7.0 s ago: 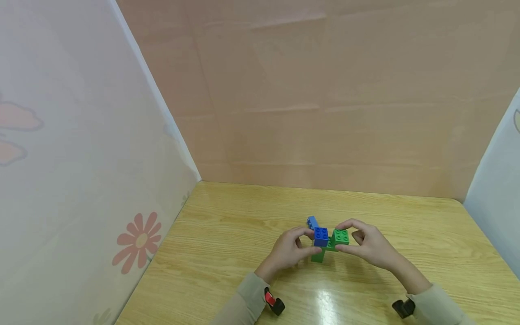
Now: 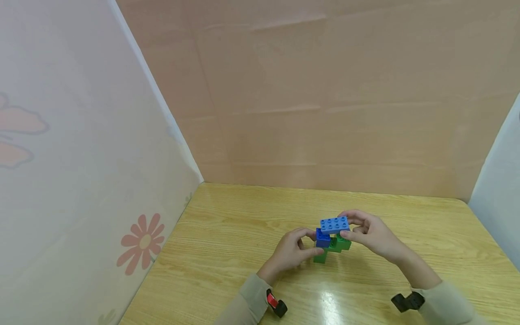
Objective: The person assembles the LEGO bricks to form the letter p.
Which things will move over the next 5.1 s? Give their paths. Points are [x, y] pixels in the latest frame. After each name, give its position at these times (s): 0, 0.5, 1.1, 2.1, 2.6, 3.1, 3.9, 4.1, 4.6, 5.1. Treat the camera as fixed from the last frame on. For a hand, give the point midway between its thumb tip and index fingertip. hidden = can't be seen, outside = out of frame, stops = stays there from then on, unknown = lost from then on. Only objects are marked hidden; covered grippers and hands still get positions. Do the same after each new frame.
small green square brick: [344, 243] [344, 243] [344, 243] [344, 243] [344, 243] [344, 243] [344, 243] [344, 243] [346, 243] [338, 228]
long light blue brick: [335, 225] [334, 228] [335, 229] [330, 231] [331, 231] [330, 232] [331, 232] [331, 232] [331, 230] [325, 214]
right hand: [348, 227] [348, 232] [347, 233] [340, 232] [337, 233] [336, 234] [345, 232] [354, 238] [352, 245] [345, 230]

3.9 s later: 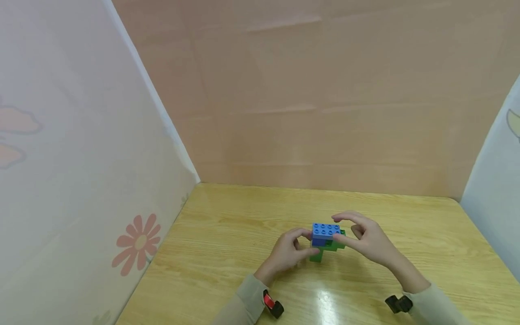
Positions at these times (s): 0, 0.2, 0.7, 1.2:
small green square brick: [340, 243] [340, 243] [340, 241] [332, 226]
long light blue brick: [326, 231] [326, 231] [326, 229] [320, 213]
right hand: [340, 231] [349, 236] [347, 243] [339, 229]

